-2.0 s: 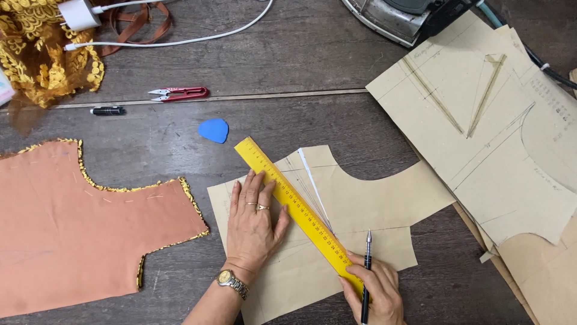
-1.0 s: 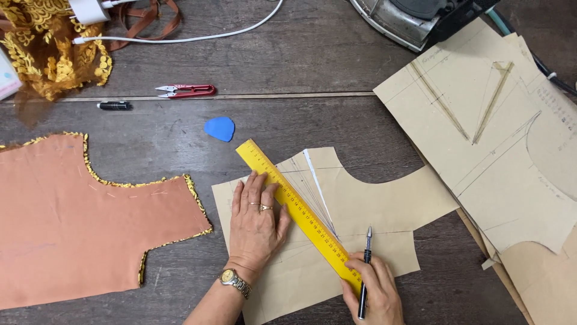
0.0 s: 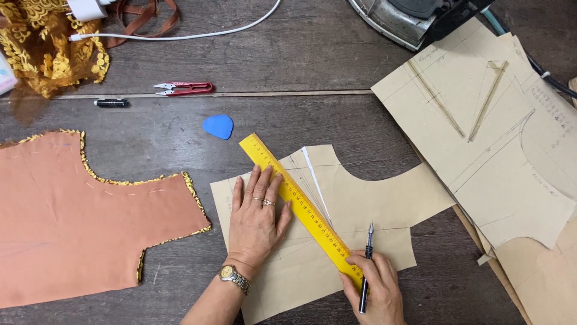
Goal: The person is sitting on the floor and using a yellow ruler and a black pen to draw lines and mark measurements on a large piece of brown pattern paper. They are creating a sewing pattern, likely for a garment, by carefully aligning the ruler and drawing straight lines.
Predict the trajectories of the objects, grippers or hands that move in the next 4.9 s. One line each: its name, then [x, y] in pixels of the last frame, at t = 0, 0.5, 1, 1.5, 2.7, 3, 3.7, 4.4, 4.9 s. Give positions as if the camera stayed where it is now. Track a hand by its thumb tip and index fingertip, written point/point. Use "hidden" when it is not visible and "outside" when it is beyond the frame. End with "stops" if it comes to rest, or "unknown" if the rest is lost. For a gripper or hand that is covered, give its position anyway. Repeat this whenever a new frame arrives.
yellow ruler: [317, 228] [317, 229] [317, 229] [318, 229] [326, 237] [326, 237] [314, 227] stops
black pen: [367, 268] [367, 267] [367, 268] [367, 270] [367, 272] [367, 272] [323, 188] stops
left hand: [289, 203]/[280, 175] [289, 203]/[280, 175] [289, 203]/[280, 175] [288, 202]/[280, 174] [293, 203]/[282, 174] [292, 203]/[282, 175] [294, 207]/[281, 174] [301, 209]/[282, 175] [310, 214]/[283, 172]
right hand: [343, 274]/[348, 258] [343, 274]/[348, 258] [342, 274]/[348, 258] [342, 275]/[348, 261] [342, 276]/[348, 263] [342, 275]/[348, 264] [316, 184]/[307, 173] [306, 185]/[298, 176] [308, 185]/[300, 177]

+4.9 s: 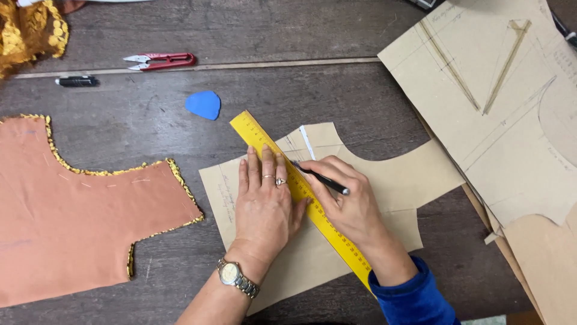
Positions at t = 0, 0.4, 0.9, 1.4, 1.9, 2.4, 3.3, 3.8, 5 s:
yellow ruler: [319, 217] [332, 228] [328, 228] [329, 212] [148, 165] [142, 184] [161, 180] [164, 181] [164, 185]
black pen: [321, 178] [369, 230] [388, 254] [375, 244] [380, 169] [357, 117] [358, 123] stops
left hand: [309, 203]/[279, 159] [312, 200]/[281, 153] [313, 203]/[282, 157] [312, 203]/[270, 162] [149, 176]/[121, 120] [192, 151]/[189, 148] [209, 154]/[204, 157] [212, 156]/[206, 157] [213, 159]/[206, 161]
right hand: [308, 176]/[298, 167] [353, 230]/[342, 214] [375, 259]/[360, 241] [363, 278]/[359, 241] [379, 190]/[359, 168] [359, 113]/[343, 99] [340, 120]/[340, 117] stops

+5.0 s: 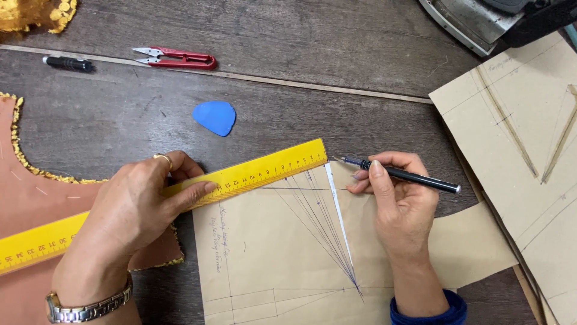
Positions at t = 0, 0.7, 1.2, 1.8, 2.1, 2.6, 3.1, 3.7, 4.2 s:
yellow ruler: [135, 211] [135, 212] [137, 211] [139, 210] [139, 210] [140, 210] [141, 210] [139, 207] [200, 210]
black pen: [397, 173] [396, 174] [397, 174] [391, 180] [396, 176] [382, 185] [374, 184] stops
left hand: [208, 187]/[198, 188] [208, 187]/[198, 188] [208, 187]/[201, 188] [208, 187]/[200, 188] [208, 187]/[200, 188] [208, 187]/[200, 189] [208, 188]/[200, 189] [201, 182]/[191, 188] [243, 172]/[237, 156]
right hand: [375, 166]/[373, 161] [375, 167]/[373, 161] [374, 167]/[373, 161] [369, 173]/[364, 165] [375, 169]/[370, 161] [359, 179]/[356, 168] [351, 182]/[348, 174] [352, 182]/[348, 175] [346, 185]/[342, 178]

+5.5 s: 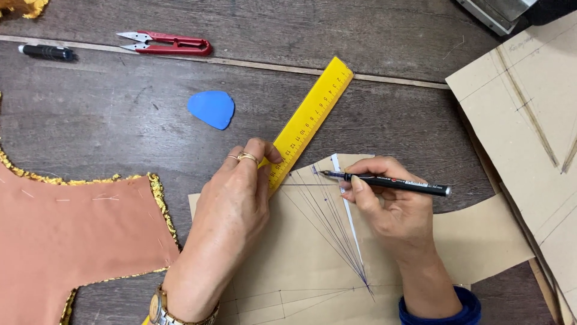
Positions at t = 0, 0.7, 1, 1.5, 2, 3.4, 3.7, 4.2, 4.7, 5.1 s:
yellow ruler: [230, 217] [229, 217] [230, 217] [229, 218] [231, 217] [221, 229] [241, 247] [259, 258] [256, 244] [257, 240]
black pen: [385, 182] [393, 183] [389, 182] [389, 184] [390, 184] [406, 166] [407, 161] [384, 103] [359, 110] [358, 113]
left hand: [262, 173]/[272, 163] [262, 174]/[271, 162] [262, 174]/[271, 164] [262, 175]/[272, 165] [258, 178]/[272, 164] [280, 154]/[265, 152] [270, 149]/[258, 150] [258, 144]/[248, 148] [254, 146]/[248, 147] [252, 144]/[246, 146]
right hand: [353, 181]/[350, 173] [356, 178]/[356, 171] [354, 181]/[352, 173] [353, 182]/[352, 174] [354, 182]/[353, 175] [372, 163]/[369, 157] [377, 161]/[371, 158] [353, 137]/[345, 131] [333, 144]/[331, 145] [334, 149]/[336, 151]

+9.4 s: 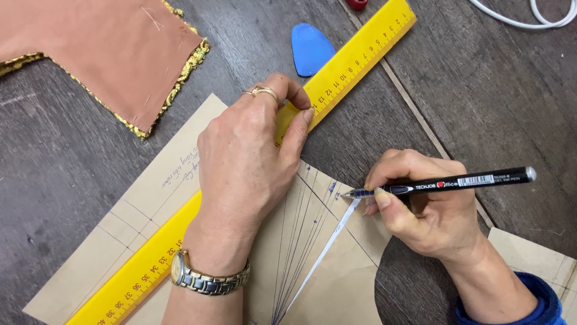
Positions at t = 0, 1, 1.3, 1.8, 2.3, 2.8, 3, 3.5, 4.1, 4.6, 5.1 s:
right hand: [374, 191]/[372, 194] [369, 195]/[367, 195] [369, 195]/[367, 195] [370, 195]/[367, 197] [375, 188]/[373, 192] [375, 189]/[372, 191] [380, 182]/[375, 181] [379, 184]/[375, 178] [381, 184]/[376, 189] stops

